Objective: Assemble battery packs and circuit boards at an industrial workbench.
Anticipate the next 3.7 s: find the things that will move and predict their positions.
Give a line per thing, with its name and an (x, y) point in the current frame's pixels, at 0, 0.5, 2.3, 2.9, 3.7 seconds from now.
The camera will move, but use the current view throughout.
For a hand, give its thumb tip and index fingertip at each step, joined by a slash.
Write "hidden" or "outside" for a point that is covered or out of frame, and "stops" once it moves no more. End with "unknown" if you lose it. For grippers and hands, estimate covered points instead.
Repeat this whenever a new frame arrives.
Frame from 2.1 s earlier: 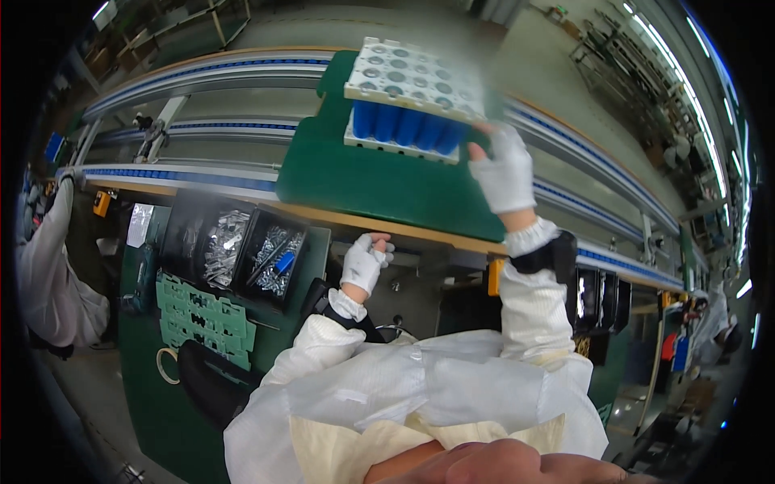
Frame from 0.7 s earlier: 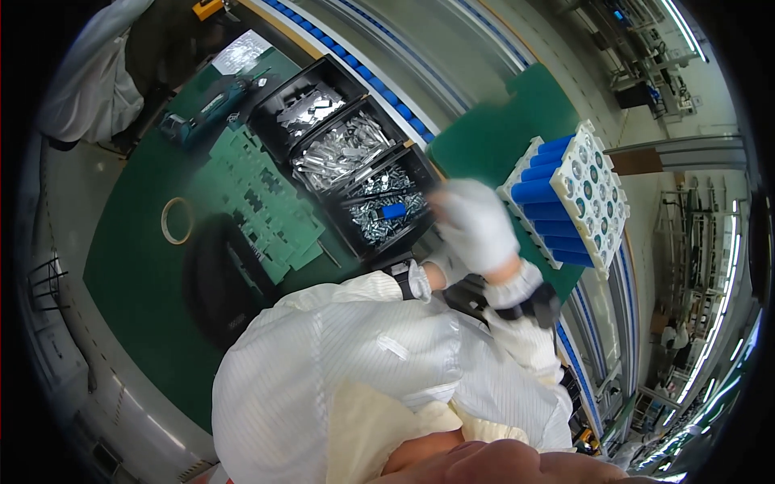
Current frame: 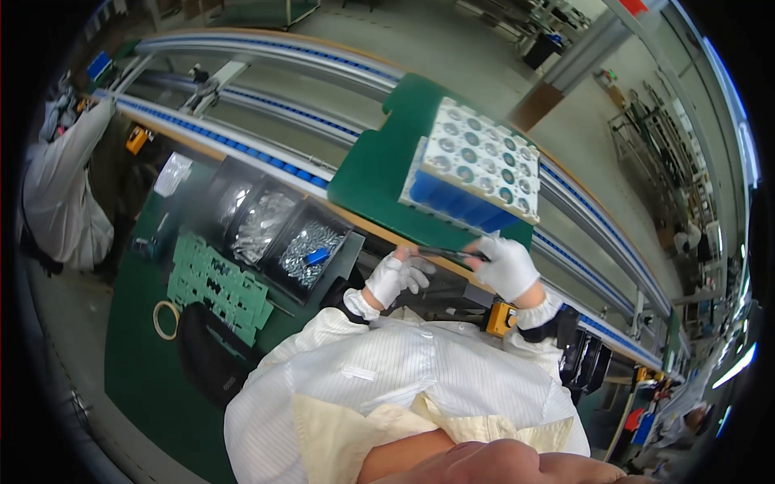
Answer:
blue-cell battery pack in white holders: (475, 169) (475, 169) (475, 169) (475, 169) (458, 169)
black marker pen: (448, 253) (524, 238) (558, 200) (456, 254) hidden
left hand: (407, 246)/(427, 254) (495, 247)/(484, 255) (487, 194)/(491, 181) (419, 274)/(413, 281) (420, 200)/(410, 186)
right hand: (465, 261)/(468, 250) (527, 233)/(507, 234) (557, 193)/(556, 190) (465, 259)/(447, 238) (505, 181)/(496, 176)

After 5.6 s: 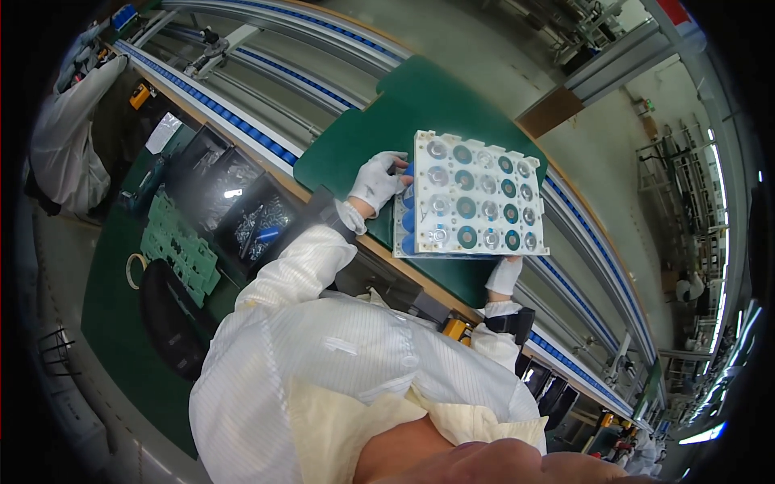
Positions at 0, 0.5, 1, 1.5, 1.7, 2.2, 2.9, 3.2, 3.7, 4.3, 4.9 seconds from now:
blue-cell battery pack in white holders: (470, 197) (478, 157) (480, 139) (474, 152) (477, 154) (471, 154) (489, 228) (491, 183) (471, 187) (475, 193) (475, 193)
green circuit board with cutouts: (179, 246) (179, 246) (179, 246) (179, 246) (179, 246) (179, 246) (179, 246) (179, 246) (179, 246) (192, 236) (192, 236)
left hand: (409, 179)/(402, 162) (406, 156)/(405, 147) (395, 149)/(398, 148) (398, 152)/(399, 155) (400, 153)/(400, 154) (404, 153)/(400, 152) (414, 185)/(407, 181) (442, 126)/(432, 131) (336, 158)/(332, 160) (160, 214)/(154, 213) (163, 208)/(156, 199)
right hand: (516, 246)/(514, 233) (530, 166)/(534, 175) (519, 172)/(524, 180) (519, 171)/(525, 174) (532, 147)/(541, 160) (513, 216)/(512, 204) (539, 245)/(533, 236) (543, 202)/(538, 207) (547, 191)/(542, 192) (545, 189)/(541, 190) (541, 179)/(538, 185)

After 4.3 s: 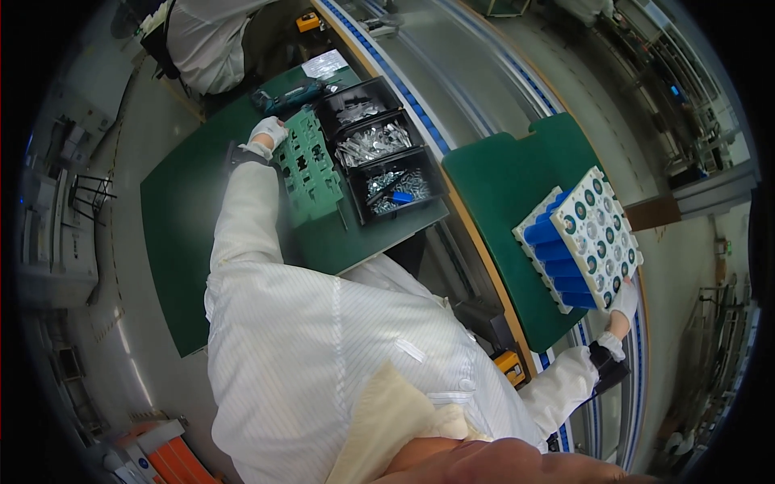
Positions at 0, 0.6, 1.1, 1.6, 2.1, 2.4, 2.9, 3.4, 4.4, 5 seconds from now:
blue-cell battery pack in white holders: (581, 242) (581, 242) (581, 242) (581, 242) (581, 242) (581, 259) (592, 261) (591, 263) (575, 286) (575, 286)
green circuit board with cutouts: (309, 166) (312, 164) (336, 133) (516, 283) (606, 242) (602, 241) (608, 247) (610, 254) (595, 277) (595, 277)
left hand: (287, 131)/(281, 127) (295, 127)/(292, 116) (321, 70)/(331, 46) (553, 225)/(609, 214) (557, 178)/(557, 180) (562, 178)/(562, 181) (560, 175)/(561, 176) (557, 180)/(556, 179) (388, 137)/(393, 129) (372, 134)/(373, 129)
right hand: (624, 276)/(620, 277) (625, 267)/(619, 272) (624, 256)/(627, 244) (574, 263)/(563, 245) (627, 281)/(621, 268) (625, 314)/(644, 315) (601, 281)/(612, 279) (593, 287)/(598, 291) (585, 331)/(591, 336) (585, 331)/(591, 335)

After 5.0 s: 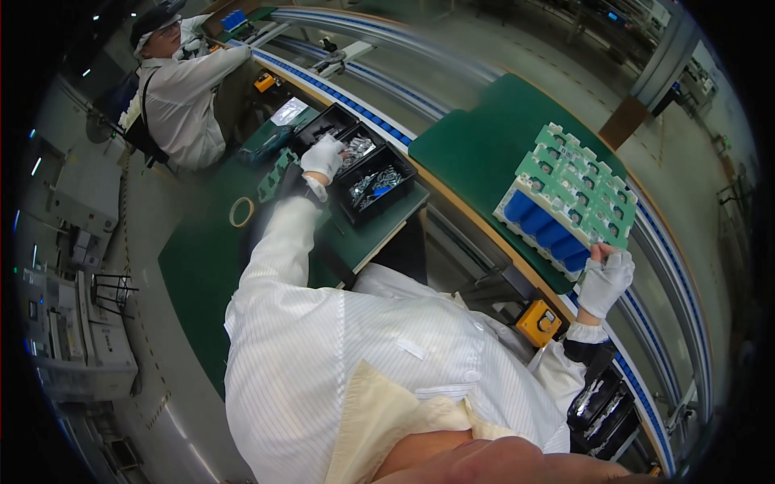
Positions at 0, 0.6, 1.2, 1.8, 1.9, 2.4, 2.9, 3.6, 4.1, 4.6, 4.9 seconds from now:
bunch of small metal strips: (343, 150) (448, 139) (516, 115) (524, 131) (527, 128) (528, 129) (512, 135) (509, 139) (506, 143) (514, 156) (515, 158)
left hand: (342, 153)/(342, 149) (446, 138)/(452, 141) (515, 125)/(518, 122) (522, 133)/(523, 137) (526, 131)/(526, 135) (529, 136)/(524, 136) (517, 140)/(517, 135) (502, 132)/(509, 135) (508, 145)/(508, 143) (509, 148)/(512, 152) (507, 150)/(511, 153)
right hand: (597, 246)/(604, 247) (526, 197)/(531, 189) (565, 106)/(567, 108) (556, 133)/(558, 129) (553, 128)/(553, 127) (552, 117)/(555, 120) (547, 144)/(546, 140) (541, 144)/(541, 145) (540, 147)/(543, 141) (545, 157)/(548, 156) (543, 157)/(547, 156)

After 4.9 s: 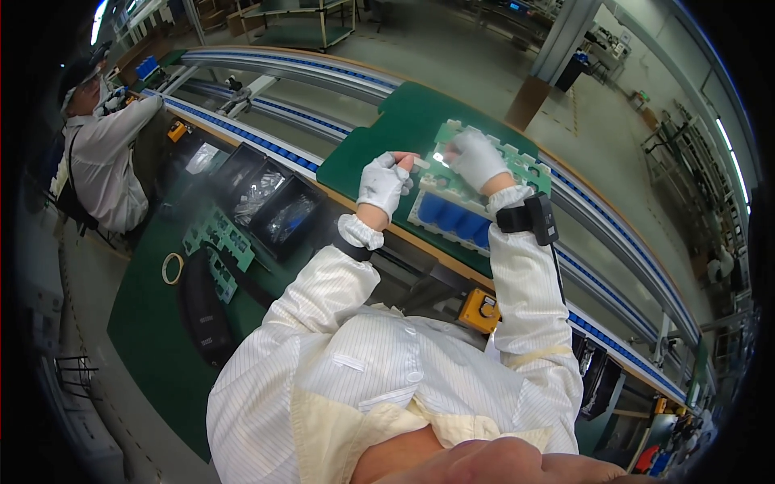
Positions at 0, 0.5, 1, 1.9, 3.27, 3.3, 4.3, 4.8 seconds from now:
green circuit board with cutouts: (218, 249) (218, 249) (218, 249) (218, 249) (218, 249) (218, 249) (213, 230) (200, 230)
left hand: (411, 156)/(415, 158) (410, 157)/(414, 158) (404, 157)/(407, 156) (419, 154)/(417, 153) (303, 201)/(306, 199) (300, 195)/(305, 196) (260, 245)/(251, 273) (237, 248)/(236, 271)
right hand: (449, 155)/(452, 153) (449, 156)/(450, 152) (448, 159)/(445, 156) (438, 159)/(437, 151) (444, 161)/(443, 154) (445, 161)/(444, 155) stops

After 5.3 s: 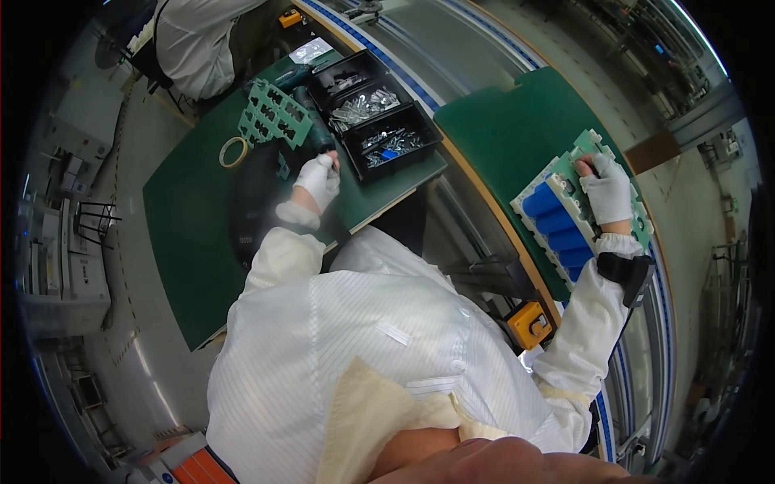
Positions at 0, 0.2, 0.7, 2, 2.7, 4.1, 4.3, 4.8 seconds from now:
teal electric screwdriver: (314, 125) (309, 114) (441, 74) (676, 119) (668, 96) (642, 95) (661, 107) (658, 106)
left hand: (331, 151)/(331, 167) (330, 136)/(332, 158) (463, 199)/(450, 202) (573, 113)/(570, 115) (567, 111)/(564, 116) (565, 117)/(570, 118) (574, 120)/(572, 120) (574, 121)/(573, 119)
right hand: (582, 161)/(584, 156) (587, 162)/(589, 157) (556, 138)/(548, 127) (682, 114)/(667, 114) (666, 93)/(659, 96) (653, 78)/(647, 80) (683, 102)/(668, 86) (685, 102)/(669, 89)

